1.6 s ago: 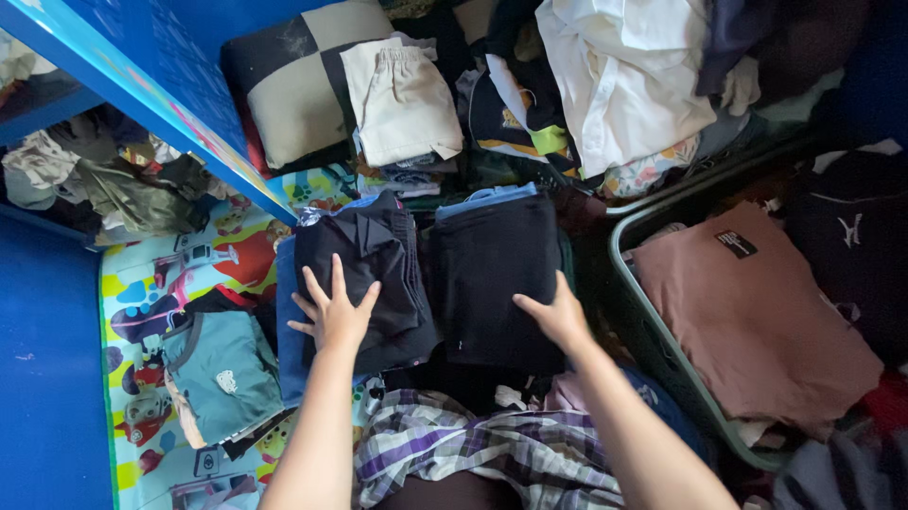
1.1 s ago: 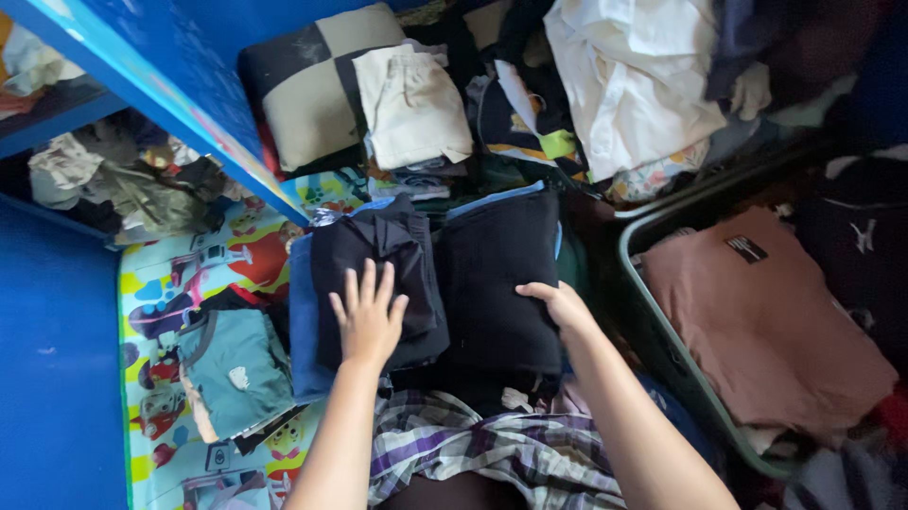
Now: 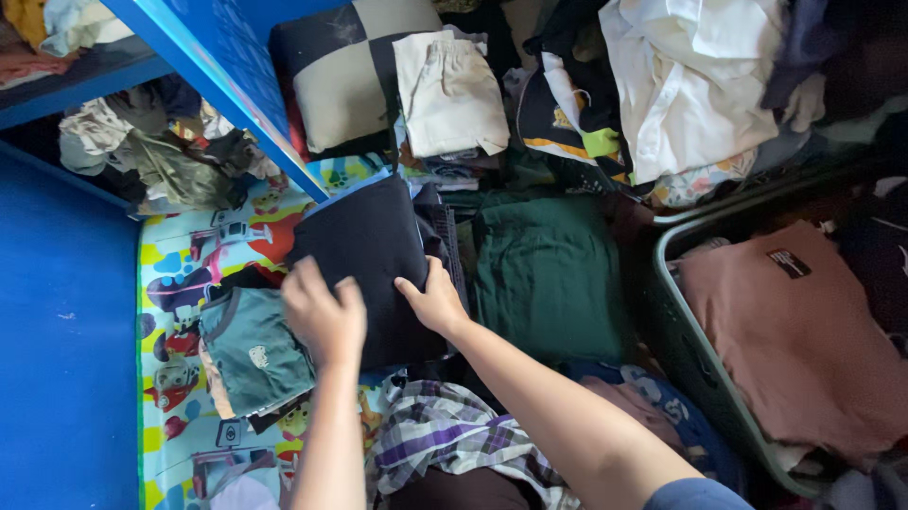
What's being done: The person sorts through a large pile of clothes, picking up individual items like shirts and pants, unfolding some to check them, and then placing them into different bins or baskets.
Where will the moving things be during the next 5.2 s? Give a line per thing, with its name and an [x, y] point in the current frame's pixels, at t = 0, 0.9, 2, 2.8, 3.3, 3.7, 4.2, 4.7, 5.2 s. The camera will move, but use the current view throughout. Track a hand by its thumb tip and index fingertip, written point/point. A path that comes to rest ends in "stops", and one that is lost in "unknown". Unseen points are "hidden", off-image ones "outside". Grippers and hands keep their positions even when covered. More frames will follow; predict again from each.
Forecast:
folded dark green garment with pale printed garment: [548, 279] [572, 241] [367, 253] stops
folded brown floral blouse: hidden [543, 279] [543, 279] [543, 279] [541, 250] [539, 278] stops
left hand: [347, 287]/[300, 266] [409, 268]/[358, 234] [371, 290]/[380, 269] [424, 279]/[392, 237] [422, 281]/[389, 239] [420, 279]/[387, 237] [472, 288]/[449, 250] [659, 415]/[657, 385] [666, 352]/[659, 330]
right hand: [400, 281]/[427, 258] [575, 248]/[571, 226] [351, 349]/[319, 299] [482, 323]/[502, 267] [558, 291]/[550, 260] [542, 339]/[519, 296] [643, 404]/[641, 376] outside/[696, 497] [769, 397]/[759, 387]

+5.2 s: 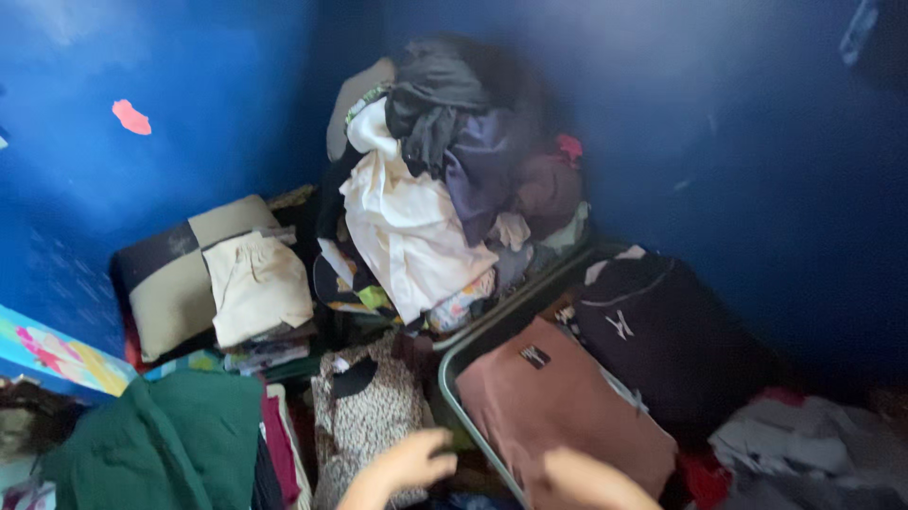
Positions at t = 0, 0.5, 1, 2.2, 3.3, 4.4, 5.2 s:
navy sweatpants with red lettering: [482, 167] [482, 167] [460, 186] [366, 355] [387, 264] [249, 304] [187, 243]
left hand: [452, 464]/[453, 442] [432, 276]/[429, 260] [393, 264]/[392, 241] [373, 352]/[412, 301] [289, 247]/[289, 244] [232, 199]/[237, 207] [3, 111]/[10, 103]
right hand: [541, 484]/[539, 475] [457, 229]/[465, 183] [458, 199]/[462, 210] [350, 339]/[343, 321] [471, 141]/[472, 125] [259, 365]/[284, 288] [283, 119]/[300, 116]

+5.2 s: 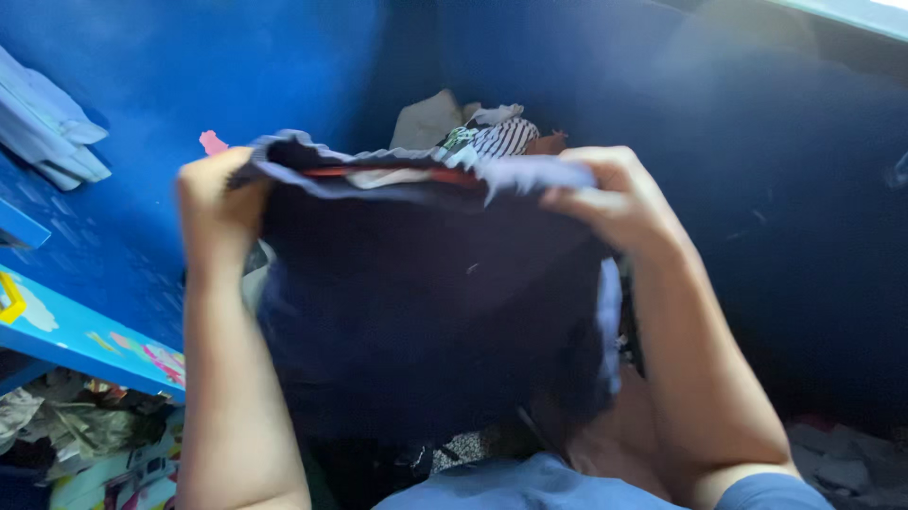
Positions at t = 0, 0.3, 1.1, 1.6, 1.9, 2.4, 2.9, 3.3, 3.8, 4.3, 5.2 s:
navy sweatpants with red lettering: [433, 297] [492, 285] [509, 309] [437, 218] [438, 232] [454, 277] [516, 237] [509, 245] [568, 219] [859, 194] [663, 321]
left hand: [267, 165]/[269, 157] [412, 209]/[417, 211] [515, 185]/[500, 150] [440, 60]/[385, 25] [449, 86]/[390, 25] [444, 109]/[385, 68] [566, 90]/[508, 21] [553, 89]/[499, 23] [601, 44]/outside [652, 38]/[649, 13] [567, 460]/[580, 387]
right hand: [539, 199]/[541, 193] [566, 135]/[587, 186] [528, 167]/[500, 188] [520, 280]/[504, 263] [460, 317]/[465, 272] [542, 313]/[554, 304] [570, 374]/[566, 343] [540, 364]/[552, 317] [815, 344]/[819, 337] outside [716, 285]/[733, 261]

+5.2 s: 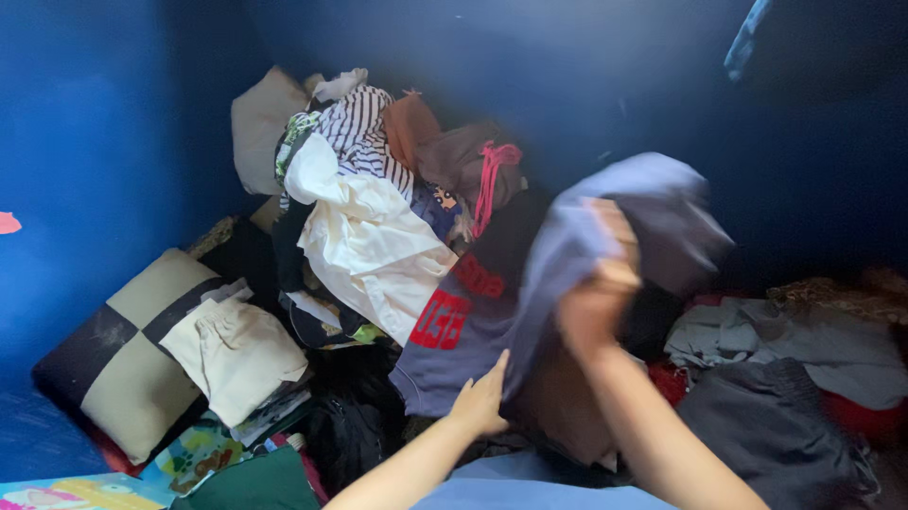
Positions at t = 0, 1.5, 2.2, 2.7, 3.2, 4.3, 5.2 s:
navy sweatpants with red lettering: [546, 276] [477, 207] [471, 384] [467, 391] [465, 366] [553, 368] [551, 377]
left hand: [511, 427]/[502, 352] [308, 250]/[309, 224] [441, 459]/[439, 447] [439, 472]/[438, 458] [437, 440]/[439, 420] [556, 455]/[585, 408] [440, 424]/[440, 416]
right hand: [569, 245]/[575, 217] [732, 193]/[722, 191] [514, 342]/[517, 324] [461, 325]/[464, 333] [468, 310]/[454, 308] [671, 344]/[639, 359] [486, 464]/[452, 396]

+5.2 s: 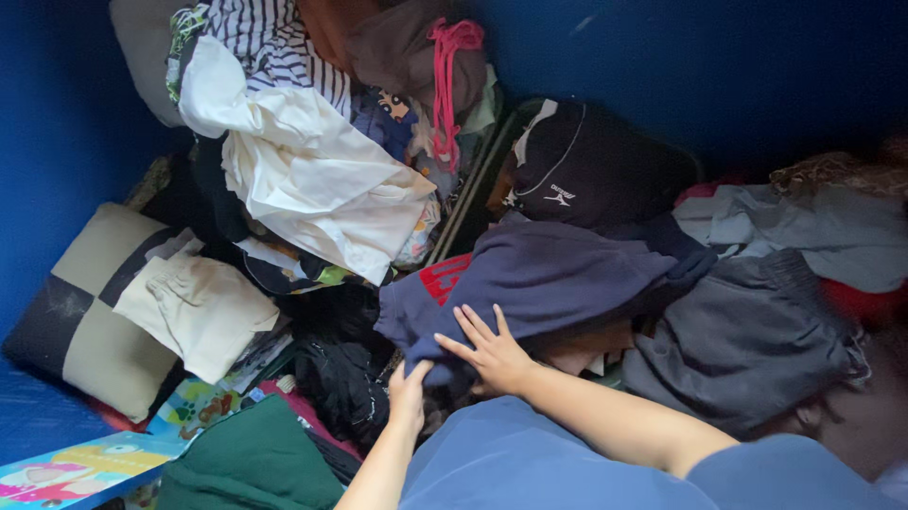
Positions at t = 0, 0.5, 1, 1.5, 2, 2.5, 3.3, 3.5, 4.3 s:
navy sweatpants with red lettering: [539, 290] [505, 278] [594, 279] [591, 304] [658, 231] [593, 168] [601, 156] stops
black cartoon shirt with green collar and colorful sleeves: [386, 118] [386, 118] [386, 118] [386, 118] [386, 118] [386, 118] [386, 118] [386, 118] [365, 136]
left hand: [429, 357]/[429, 347] [404, 286]/[394, 276] [554, 304]/[543, 281] [565, 322]/[523, 317] [672, 222]/[662, 203] [578, 181]/[578, 119] [560, 195]/[556, 151] [485, 165]/[479, 158] [363, 274]/[336, 243]
right hand: [479, 392]/[433, 334] [480, 314]/[491, 271] [636, 305]/[606, 292] [645, 319]/[611, 323] [702, 286]/[663, 266] [609, 209]/[656, 184] [579, 200]/[604, 159] [583, 203]/[608, 166] [376, 141]/[387, 138]

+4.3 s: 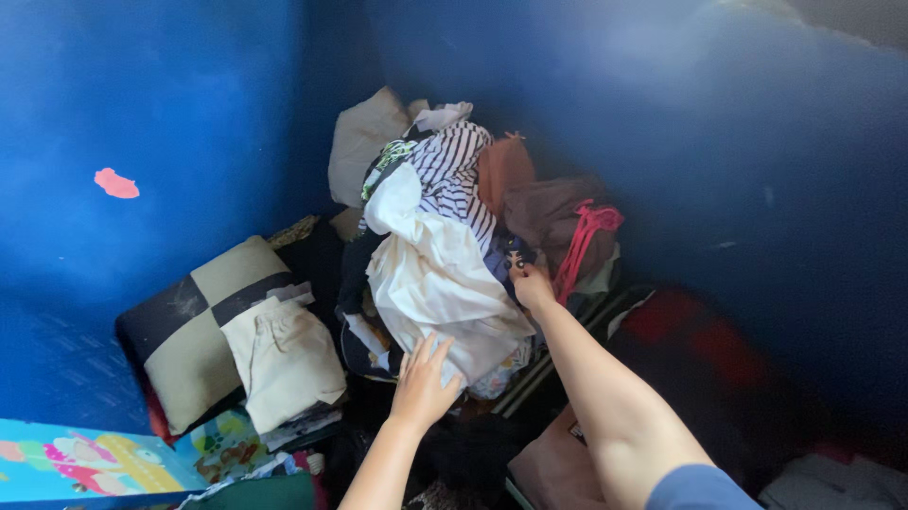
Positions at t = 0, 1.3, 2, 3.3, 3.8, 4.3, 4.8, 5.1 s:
black cartoon shirt with green collar and colorful sleeves: [511, 261] [871, 416] [564, 407] outside outside outside outside outside
left hand: [458, 379]/[448, 338] [592, 440]/[593, 378] [532, 328]/[576, 349] [401, 391]/[430, 365] [351, 480]/[389, 433] [426, 406]/[454, 412] [315, 319]/[331, 305] [376, 279]/[407, 275]
right hand: [510, 266]/[518, 266] [819, 320]/[763, 294] [563, 420]/[573, 358] [488, 354]/[468, 360] outside [660, 387]/[642, 357] [641, 399]/[626, 368] [532, 398]/[498, 390]

